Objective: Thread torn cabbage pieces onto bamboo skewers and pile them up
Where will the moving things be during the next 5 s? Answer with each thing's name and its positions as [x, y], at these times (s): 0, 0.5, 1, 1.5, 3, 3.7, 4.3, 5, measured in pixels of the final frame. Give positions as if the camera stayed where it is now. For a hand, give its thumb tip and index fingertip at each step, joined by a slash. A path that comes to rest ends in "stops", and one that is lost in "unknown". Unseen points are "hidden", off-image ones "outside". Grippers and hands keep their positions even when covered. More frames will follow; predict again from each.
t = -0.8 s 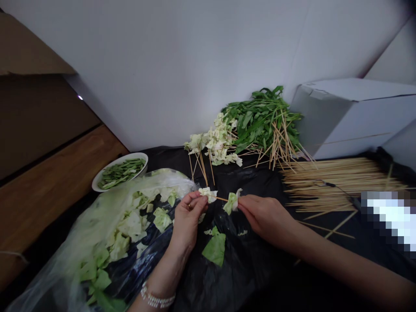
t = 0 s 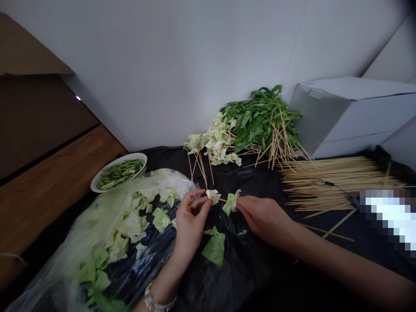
whitish cabbage piece: [213, 197] [222, 192] [223, 192] [223, 192] [218, 200] [219, 198] [219, 199] [225, 195]
large green cabbage piece: [214, 248] [214, 248] [214, 249] [206, 197] [204, 200] [201, 193] [207, 196] [218, 196]
left hand: [212, 201]/[204, 193] [214, 208]/[212, 204] [216, 235]/[217, 236] [200, 195]/[195, 193] [205, 195]/[203, 195] [203, 196]/[196, 193] [209, 199]/[203, 195] [201, 197]/[202, 193]

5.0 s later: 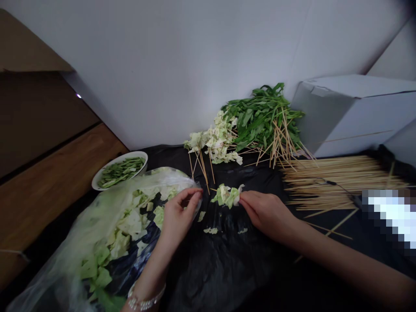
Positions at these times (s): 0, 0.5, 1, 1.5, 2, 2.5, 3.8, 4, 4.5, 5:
small light green cabbage piece: [190, 206] [190, 206] [192, 205] [182, 192] [180, 187] [203, 193] [210, 197] stops
left hand: [202, 195]/[203, 191] [187, 204]/[188, 201] [190, 208]/[193, 206] [185, 194]/[185, 190] [183, 191]/[179, 182] [208, 197]/[203, 191] [210, 201]/[209, 198] [210, 202]/[210, 197] [167, 201]/[170, 200] [161, 215]/[165, 200]

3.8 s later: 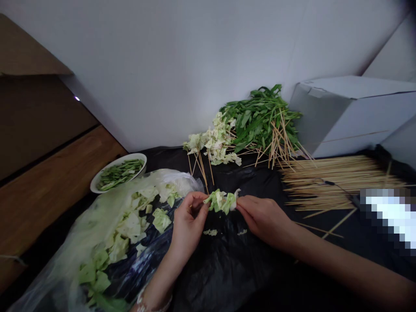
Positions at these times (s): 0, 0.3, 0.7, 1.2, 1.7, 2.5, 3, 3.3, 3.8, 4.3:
bamboo skewer with cabbage: [229, 203] [230, 201] [231, 200] [231, 200] [231, 200] [231, 185] [227, 190] [230, 185] [224, 199] [228, 188]
pale green cabbage piece: [161, 220] [161, 220] [162, 221] [163, 222] [160, 197] [227, 211] [229, 214] [231, 210] stops
left hand: [209, 203]/[208, 200] [209, 204]/[209, 199] [166, 203]/[169, 202] [160, 217]/[164, 202] [162, 192]/[159, 193] [230, 213]/[226, 209] [229, 215]/[227, 211] [228, 210]/[225, 203] [230, 210]/[228, 207] [232, 215]/[226, 211]
right hand: [240, 207]/[236, 213] [240, 206]/[236, 211] [240, 204]/[238, 209] [240, 204]/[237, 210] [239, 204]/[237, 209] [241, 197]/[235, 193] [239, 212]/[231, 196] [240, 206]/[234, 191] [238, 213]/[227, 206] [238, 203]/[232, 195]

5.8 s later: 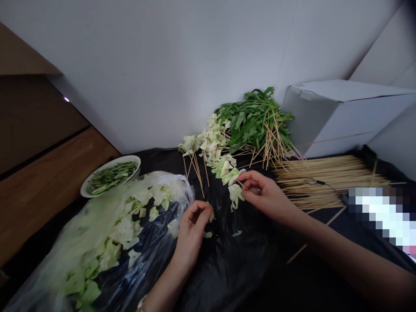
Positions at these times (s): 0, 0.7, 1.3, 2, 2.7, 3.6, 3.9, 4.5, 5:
bamboo skewer with cabbage: [231, 175] [222, 187] [223, 186] [223, 185] [218, 192] [209, 206] [211, 205] [197, 199] [238, 146]
pale green cabbage piece: [235, 195] [223, 213] [217, 215] [212, 209] [184, 192] [190, 194] [199, 195] [171, 188] hidden
small round cabbage scrap: [211, 215] [207, 205] stops
left hand: [212, 208]/[213, 212] [222, 210]/[216, 214] [214, 210]/[217, 205] [210, 209]/[210, 200] [186, 196]/[179, 188] [191, 200]/[188, 190] [195, 204]/[195, 192] [171, 195]/[168, 187] [200, 212]/[199, 195]
right hand: [241, 195]/[237, 183] [231, 206]/[227, 193] [233, 200]/[229, 191] [234, 200]/[229, 190] [234, 200]/[228, 198] [229, 209]/[223, 210] [229, 209]/[226, 215] [244, 211]/[242, 218] [259, 177]/[258, 179]

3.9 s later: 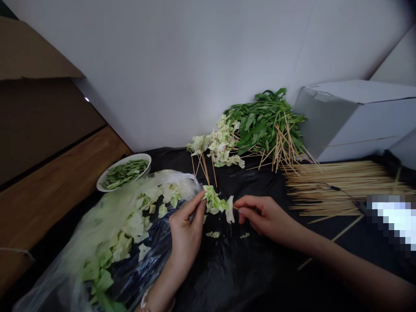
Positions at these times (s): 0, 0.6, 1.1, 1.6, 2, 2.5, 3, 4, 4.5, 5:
bamboo skewer with cabbage: [224, 205] [210, 198] [251, 148] [224, 154] [206, 159] [215, 165] stops
pale green cabbage piece: [208, 194] [182, 187] hidden hidden hidden hidden hidden hidden hidden hidden
left hand: [205, 203]/[205, 192] [182, 193]/[179, 185] [210, 211]/[209, 195] [224, 226]/[238, 218] [227, 230]/[241, 222] [221, 219]/[232, 212] [216, 212]/[225, 205] [212, 211]/[218, 208] [211, 199]/[209, 196] [213, 202]/[209, 200]
right hand: [238, 210]/[235, 216] [253, 213]/[251, 220] [270, 179]/[268, 181] [229, 166]/[229, 170] [199, 165]/[201, 164] [250, 167]/[244, 170] [307, 189]/[308, 196] [247, 208]/[234, 201] [249, 208]/[233, 198] [246, 209]/[232, 199]

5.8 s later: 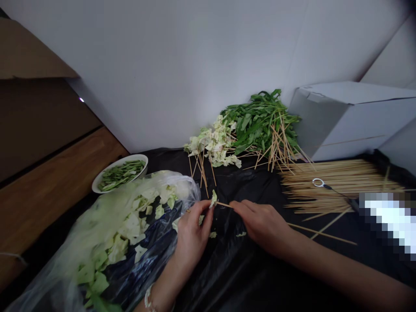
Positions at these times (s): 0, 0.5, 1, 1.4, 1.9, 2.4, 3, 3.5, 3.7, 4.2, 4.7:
small round cabbage scrap: [213, 199] [216, 201] [212, 197] [212, 194] [212, 197] [210, 200] [210, 202] [211, 198] [212, 195] [221, 179] [224, 175]
thin bamboo skewer: [230, 206] [231, 209] [227, 205] [230, 202] [229, 205] [228, 207] [228, 209] [229, 205] [230, 202] [239, 189] [241, 184]
handful of torn cabbage pieces: hidden hidden hidden hidden hidden hidden [154, 197] [151, 196] [152, 194] [226, 228] [226, 230]
left hand: [211, 210]/[214, 205] [213, 213]/[217, 207] [210, 210]/[213, 205] [166, 191]/[165, 192] [173, 201]/[169, 191] [161, 196]/[161, 190] [167, 200]/[163, 192] [164, 190]/[158, 192] [163, 192]/[160, 191] [238, 244]/[235, 206] [215, 207]/[216, 207]
right hand: [245, 215]/[229, 208] [241, 215]/[227, 213] [233, 213]/[226, 212] [236, 208]/[229, 207] [235, 210]/[228, 209] [235, 212]/[228, 211] [234, 214]/[229, 216] [236, 211]/[229, 210] [237, 208]/[230, 207] [245, 194]/[237, 190] [248, 191]/[240, 187]

